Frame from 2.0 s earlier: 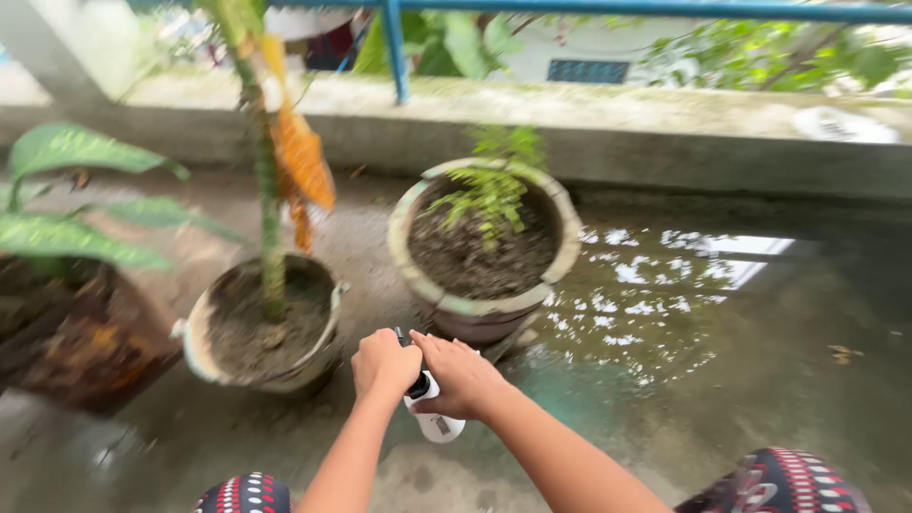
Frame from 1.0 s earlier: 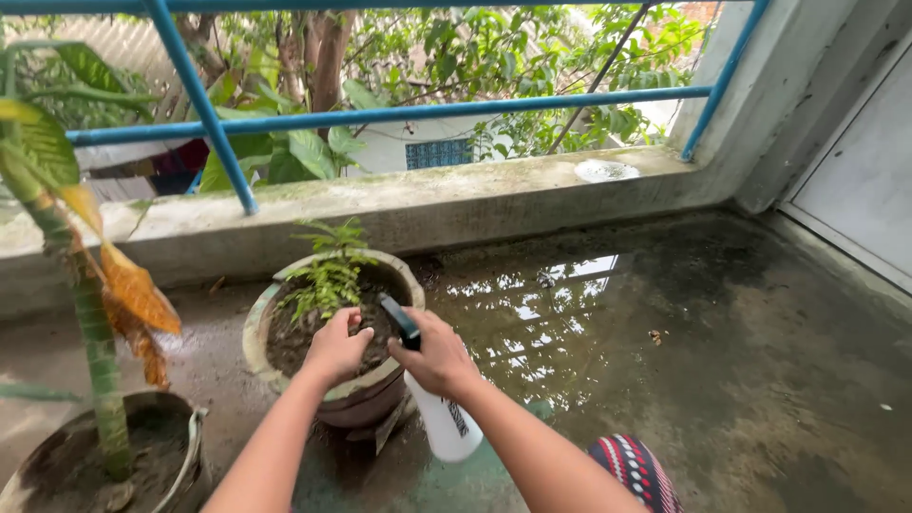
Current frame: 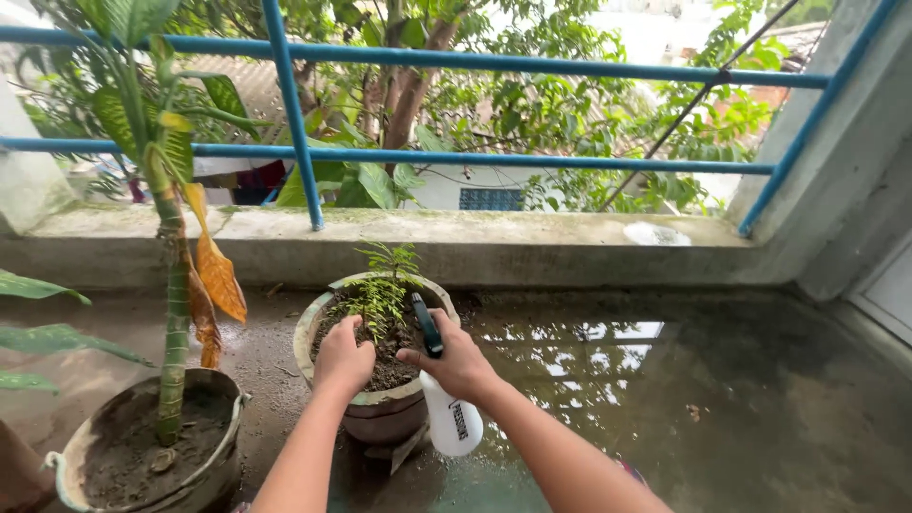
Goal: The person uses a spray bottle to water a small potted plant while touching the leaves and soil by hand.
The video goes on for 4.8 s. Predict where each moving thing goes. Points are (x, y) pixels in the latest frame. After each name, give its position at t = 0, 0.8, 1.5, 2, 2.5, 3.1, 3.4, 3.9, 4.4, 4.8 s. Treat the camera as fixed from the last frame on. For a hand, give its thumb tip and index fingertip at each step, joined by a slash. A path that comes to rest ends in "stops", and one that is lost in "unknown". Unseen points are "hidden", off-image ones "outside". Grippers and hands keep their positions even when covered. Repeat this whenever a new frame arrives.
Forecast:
white spray bottle with black nozzle: (447, 400) (446, 395) (430, 394) (423, 374) (426, 381) (419, 395) (427, 396) (432, 397) (427, 388) (434, 393)
left hand: (363, 343)/(354, 316) (370, 331)/(360, 310) (368, 326)/(354, 307) (377, 316)/(390, 323) (367, 333)/(365, 318) (375, 324)/(380, 324) (366, 317)/(369, 314) (369, 315)/(372, 310) (370, 318)/(372, 310) (368, 323)/(370, 317)
right hand: (395, 357)/(424, 315) (398, 344)/(424, 309) (400, 343)/(404, 325) (393, 324)/(392, 310) (400, 336)/(395, 320) (384, 340)/(383, 332) (388, 340)/(388, 335) (394, 344)/(391, 337) (388, 333)/(384, 330) (395, 336)/(394, 339)

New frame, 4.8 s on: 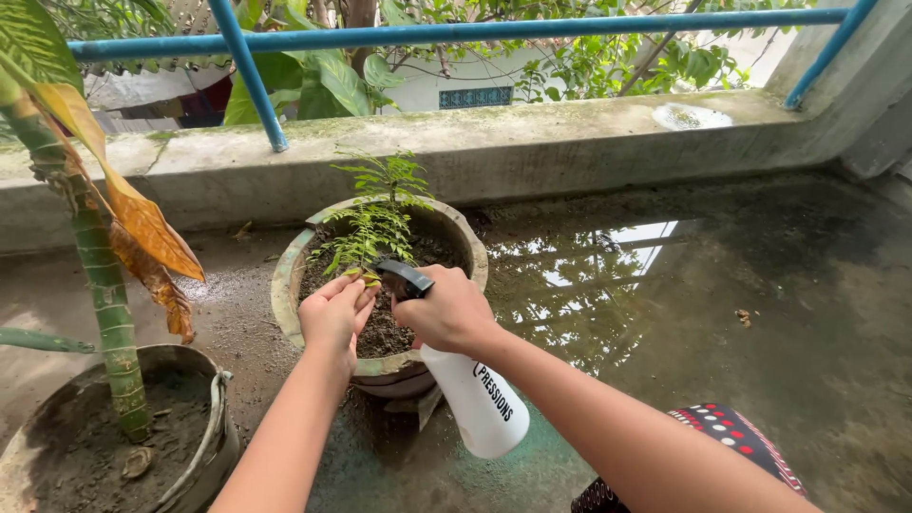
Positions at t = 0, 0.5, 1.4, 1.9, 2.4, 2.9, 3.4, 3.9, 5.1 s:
white spray bottle with black nozzle: (465, 380) (488, 398) (479, 361) (491, 356) (484, 379) (493, 401) (486, 418) (487, 422) (457, 389)
left hand: (359, 283)/(360, 274) (357, 268)/(360, 261) (358, 274)/(360, 265) (367, 267)/(368, 259) (374, 256)/(340, 229) (347, 256)/(330, 224) (326, 284)/(317, 259) (324, 303)/(320, 278) (362, 321)/(348, 297)
right hand: (401, 310)/(399, 312) (420, 327)/(413, 324) (427, 280)/(419, 283) (449, 268)/(441, 267) (428, 297)/(423, 291) (444, 313)/(439, 318) (425, 340)/(426, 345) (417, 350)/(422, 346) (406, 336)/(411, 336)

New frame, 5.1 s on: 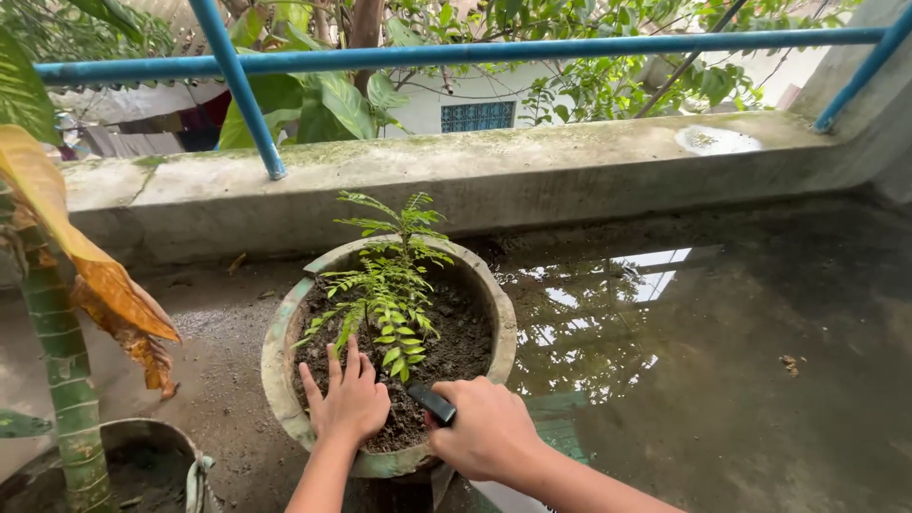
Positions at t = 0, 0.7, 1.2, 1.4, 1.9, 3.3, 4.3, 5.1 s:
white spray bottle with black nozzle: (499, 494) (516, 503) (527, 502) (526, 491) (532, 477) (532, 472) stops
left hand: (377, 384)/(360, 353) (374, 393)/(367, 350) (382, 406)/(360, 356) (391, 399)/(369, 360) (391, 379)/(375, 369) (391, 360)/(422, 326) (408, 367)/(404, 331) (414, 357)/(392, 344)
right hand: (435, 423)/(440, 419) (447, 434)/(435, 405) (456, 425)/(444, 402) (455, 414)/(450, 401) (473, 399)/(466, 388) (472, 391)/(459, 371) (472, 379)/(463, 357) (456, 377)/(456, 364)

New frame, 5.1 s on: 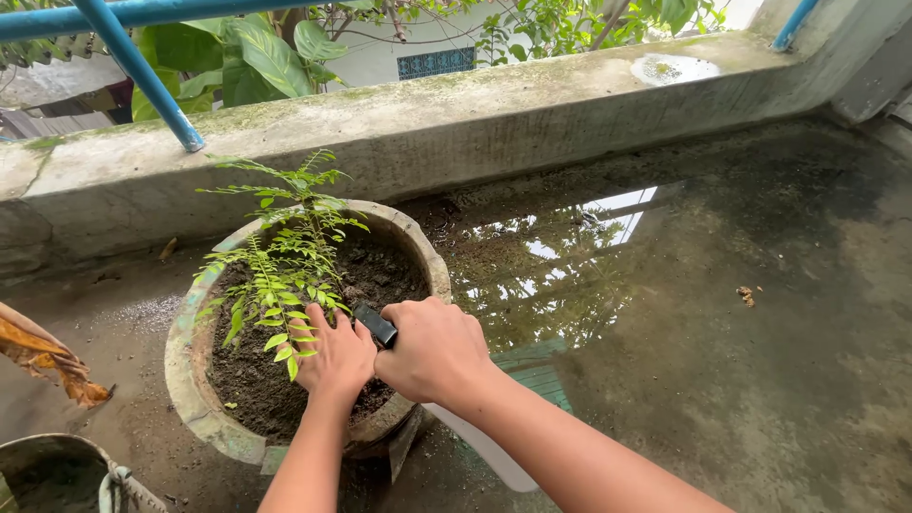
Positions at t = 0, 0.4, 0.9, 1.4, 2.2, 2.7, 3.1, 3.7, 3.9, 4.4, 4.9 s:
white spray bottle with black nozzle: (466, 432) (460, 438) (463, 437) (456, 434) (475, 414) (483, 404) (491, 407) (490, 407) (487, 410) (480, 405) (489, 400)
left hand: (359, 326)/(336, 315) (381, 362)/(359, 328) (360, 349)/(332, 319) (381, 332)/(349, 318) (360, 335)/(339, 301) (357, 327)/(343, 293) (372, 332)/(342, 304) (364, 349)/(337, 316) (360, 358)/(341, 322) (345, 330)/(319, 317) (359, 345)/(325, 309)
right hand: (385, 345)/(388, 331) (380, 354)/(376, 342) (367, 354)/(373, 335) (385, 354)/(374, 318) (406, 336)/(403, 328) (416, 327)/(406, 315) (423, 336)/(412, 325) (419, 343)/(413, 318) (411, 340)/(408, 329) (394, 332)/(405, 347) (418, 328)/(424, 332)

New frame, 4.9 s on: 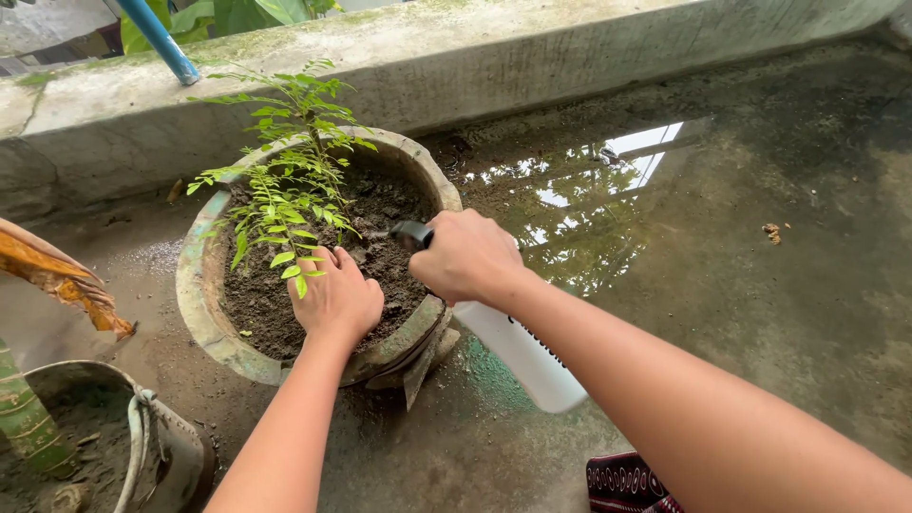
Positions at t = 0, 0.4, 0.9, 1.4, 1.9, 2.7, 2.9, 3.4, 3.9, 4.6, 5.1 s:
white spray bottle with black nozzle: (499, 328) (499, 329) (488, 323) (485, 324) (467, 324) (441, 297) (448, 306) (505, 297) (514, 286) stops
left hand: (368, 282)/(333, 247) (353, 297)/(330, 261) (347, 279)/(318, 239) (360, 291)/(335, 256) (365, 286)/(351, 269) (366, 286)/(346, 263) (367, 284)/(347, 259) (367, 281)/(335, 247) (377, 236)/(356, 242) (392, 244)/(378, 214) (373, 265)/(364, 223)
right hand: (426, 257)/(433, 263) (435, 268)/(443, 282) (418, 256)/(420, 250) (409, 249)/(411, 244) (394, 237)/(395, 223) (390, 206)/(374, 165) (385, 269)/(348, 187) (443, 277)/(422, 257) (461, 270)/(437, 242) (453, 243)/(446, 194) (454, 243)/(441, 217)

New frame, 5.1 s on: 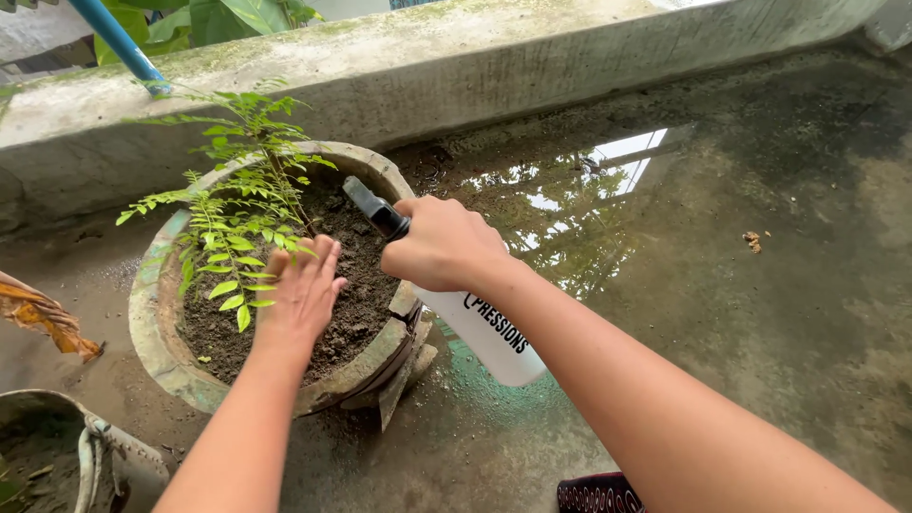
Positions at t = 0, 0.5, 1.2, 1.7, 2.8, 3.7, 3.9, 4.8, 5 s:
white spray bottle with black nozzle: (469, 311) (463, 319) (458, 326) (420, 347) (430, 356) stops
left hand: (338, 283)/(328, 239) (321, 286)/(312, 250) (330, 304)/(307, 307) (233, 330)/(238, 333) (307, 287)/(277, 289) (302, 297)/(273, 300) (305, 288)/(278, 299) (308, 285)/(276, 287) (310, 285)/(277, 285)
right hand: (406, 267)/(397, 237) (398, 277)/(388, 249) (393, 286)/(376, 248) (344, 321)/(335, 283) (354, 326)/(338, 286) stops

